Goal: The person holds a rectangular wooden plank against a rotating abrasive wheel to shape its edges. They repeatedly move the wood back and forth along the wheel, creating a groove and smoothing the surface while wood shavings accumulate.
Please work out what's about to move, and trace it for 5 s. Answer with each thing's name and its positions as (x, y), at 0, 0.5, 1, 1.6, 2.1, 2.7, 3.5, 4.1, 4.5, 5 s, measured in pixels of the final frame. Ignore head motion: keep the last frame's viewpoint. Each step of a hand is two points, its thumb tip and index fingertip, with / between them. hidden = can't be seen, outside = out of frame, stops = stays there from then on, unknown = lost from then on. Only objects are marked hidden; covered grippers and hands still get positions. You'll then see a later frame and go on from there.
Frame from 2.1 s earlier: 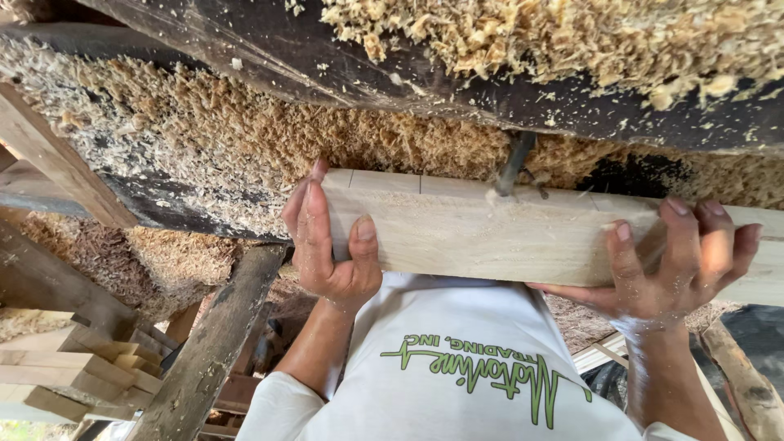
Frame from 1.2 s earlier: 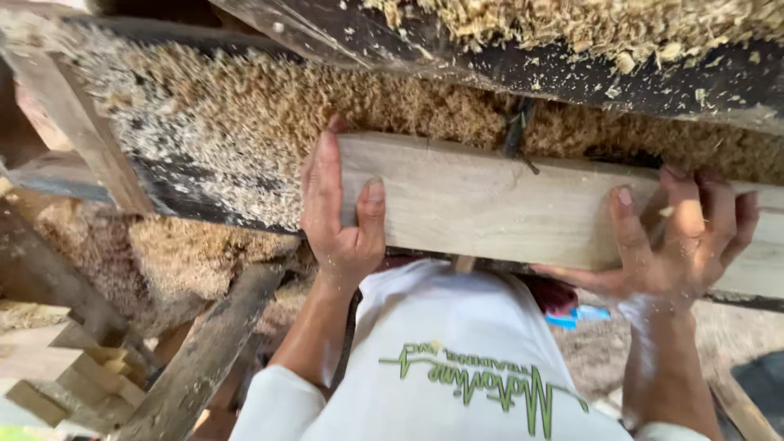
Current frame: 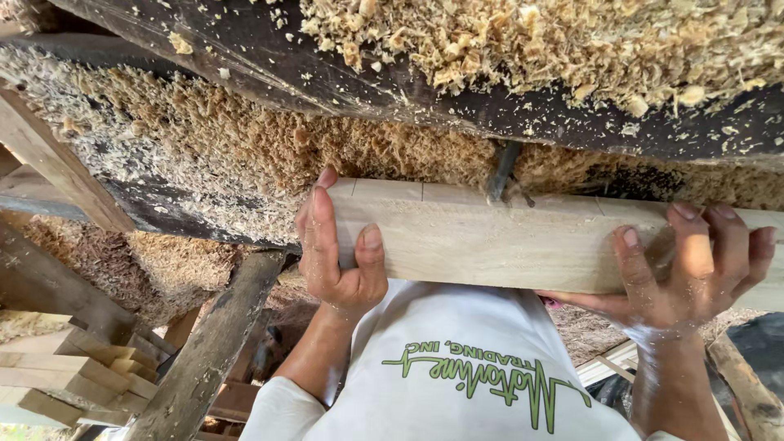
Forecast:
long pale wooden plank: (545, 244) (535, 247) (530, 259) (545, 244) (528, 243) (540, 246) (544, 224) (537, 250) (544, 244) (556, 238)
left hand: (369, 221)/(319, 184) (365, 226)/(317, 196) (376, 238)/(329, 205) (372, 223)/(329, 187) (375, 238)/(328, 210) (388, 237)/(347, 205) (385, 227)/(345, 194) (391, 237)/(346, 207) (398, 230)/(354, 199) (388, 232)/(350, 199)
right hand: (564, 291)/(624, 230) (551, 289)/(617, 224) (554, 298)/(617, 233) (560, 287)/(633, 225) (556, 281)/(624, 224) (558, 283)/(626, 230) (561, 270)/(637, 214) (561, 287)/(626, 237) (561, 280)/(639, 224) (570, 280)/(647, 220)

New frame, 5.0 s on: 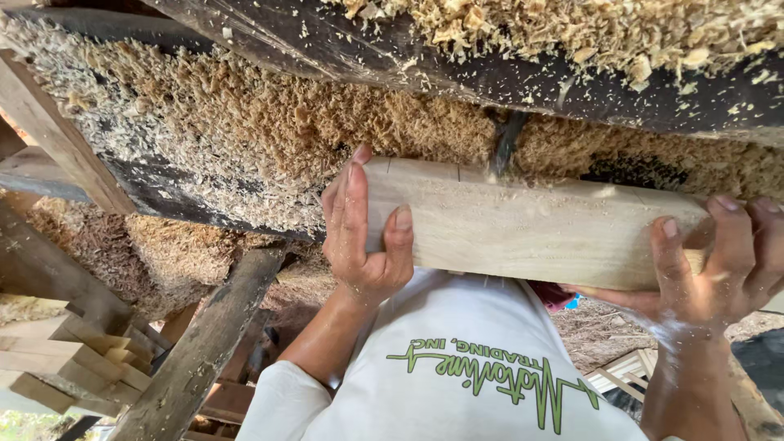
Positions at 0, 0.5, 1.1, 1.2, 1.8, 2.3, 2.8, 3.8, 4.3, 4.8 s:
long pale wooden plank: (561, 233) (549, 279) (548, 233) (551, 234) (547, 230) (534, 243) (554, 237) (594, 231) (537, 166) (561, 142)
left hand: (390, 224)/(351, 189) (397, 239)/(351, 207) (404, 225)/(359, 187) (406, 213)/(361, 176) (393, 214)/(348, 180) (410, 240)/(364, 210) (410, 224)/(366, 189) (390, 210)/(356, 172) unknown
right hand: (576, 279)/(656, 216) (565, 278)/(626, 224) (586, 288)/(658, 221) (587, 288)/(660, 221) (587, 273)/(664, 208) (585, 289)/(657, 230) (590, 281)/(666, 224) (609, 233)/(632, 213) (392, 248)/(429, 156) (412, 297)/(446, 196)

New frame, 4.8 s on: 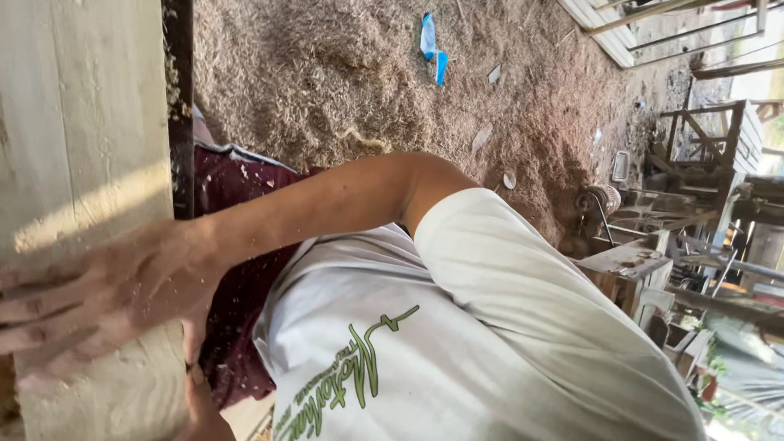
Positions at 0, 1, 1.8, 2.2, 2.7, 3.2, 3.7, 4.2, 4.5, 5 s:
long pale wooden plank: (83, 165) (195, 237) (104, 243) (137, 256) (137, 235) (122, 241) (163, 240) (136, 247) (122, 244) (136, 251)
right hand: (220, 368)/(87, 366) (283, 246)/(152, 211) (221, 245)/(68, 211) (248, 260)/(105, 218) (239, 241)/(96, 188) (236, 260)/(68, 242) (256, 263)/(128, 211) (239, 279)/(106, 230) (229, 279)/(94, 230) (261, 242)/(122, 207)

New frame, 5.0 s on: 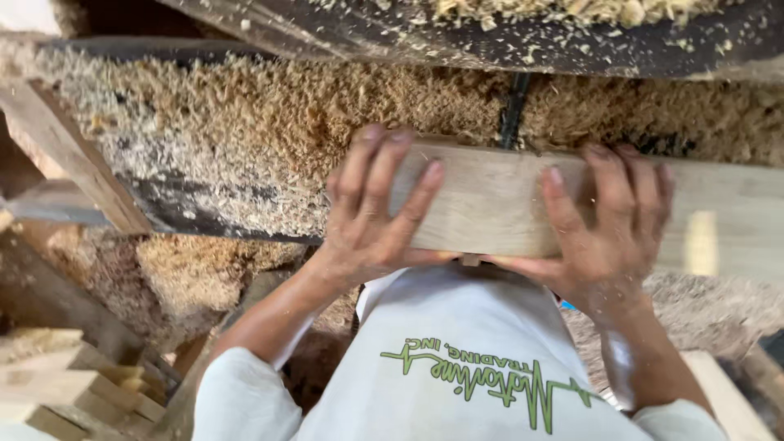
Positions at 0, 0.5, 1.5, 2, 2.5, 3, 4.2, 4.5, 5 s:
long pale wooden plank: (551, 206) (556, 183) (483, 222) (469, 203) (460, 193) (468, 186) (469, 180) (467, 174) (488, 220)
left hand: (474, 237)/(446, 127) (456, 243)/(443, 153) (419, 276)/(368, 193) (421, 245)/(367, 166) (421, 226)/(367, 136) (427, 239)/(376, 151) (430, 220)/(374, 133) (429, 223)/(378, 141) (436, 248)/(380, 162)
right hand: (494, 257)/(555, 174) (501, 244)/(567, 154) (543, 273)/(609, 201) (523, 265)/(575, 185) (524, 253)/(575, 177) (519, 248)/(578, 163) (530, 242)/(581, 159) (532, 241)/(587, 154) (531, 268)/(588, 185)

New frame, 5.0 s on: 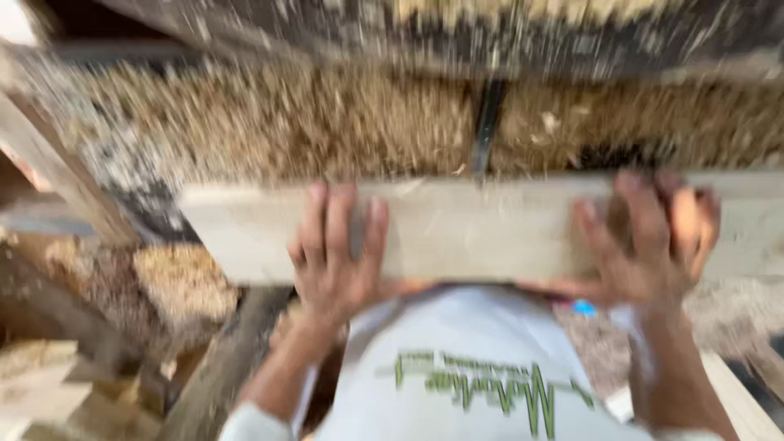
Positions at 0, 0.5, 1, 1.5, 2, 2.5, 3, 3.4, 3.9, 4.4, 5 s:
long pale wooden plank: (484, 230) (470, 194) (464, 180) (473, 212) (472, 193) (467, 189) (469, 204) (474, 191) (468, 193) (476, 214) (476, 183)
left hand: (432, 259)/(372, 176) (428, 247)/(377, 163) (428, 236)/(380, 152) (440, 255)/(387, 170) (434, 233)/(388, 151) (434, 232)/(388, 141) (439, 246)/(396, 164) (439, 230)/(396, 148) (440, 244)/(394, 145) (445, 251)/(405, 168) (453, 231)/(417, 150)
right hand: (529, 276)/(585, 194) (536, 253)/(592, 174) (540, 240)/(603, 152) (536, 273)/(599, 192) (548, 254)/(608, 173) (546, 242)/(614, 163) (543, 259)/(604, 185) (552, 258)/(617, 174) (541, 249)/(617, 168) (546, 254)/(611, 172) (561, 247)/(634, 159)

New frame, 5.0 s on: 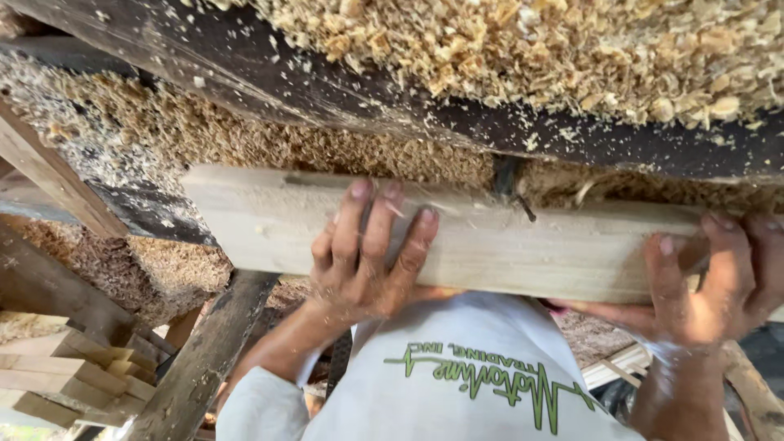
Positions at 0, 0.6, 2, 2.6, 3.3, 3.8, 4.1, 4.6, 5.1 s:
long pale wooden plank: (490, 245) (498, 276) (485, 261) (530, 279) (514, 243) (496, 255) (488, 209) (495, 289) (474, 258)
left hand: (464, 294)/(432, 215) (450, 305)/(422, 222) (463, 300)/(431, 210) (472, 336)/(444, 233) (459, 312)/(423, 214) (455, 284)/(429, 187) (450, 285)/(423, 191) (442, 304)/(407, 211) (424, 314)/(389, 227)
right hand: (569, 307)/(653, 241) (567, 297)/(635, 246) (570, 295)/(652, 236) (589, 310)/(668, 261) (561, 301)/(650, 246) (550, 289)/(638, 228) (570, 286)/(649, 219) (545, 289)/(635, 223) (520, 333)/(572, 283)

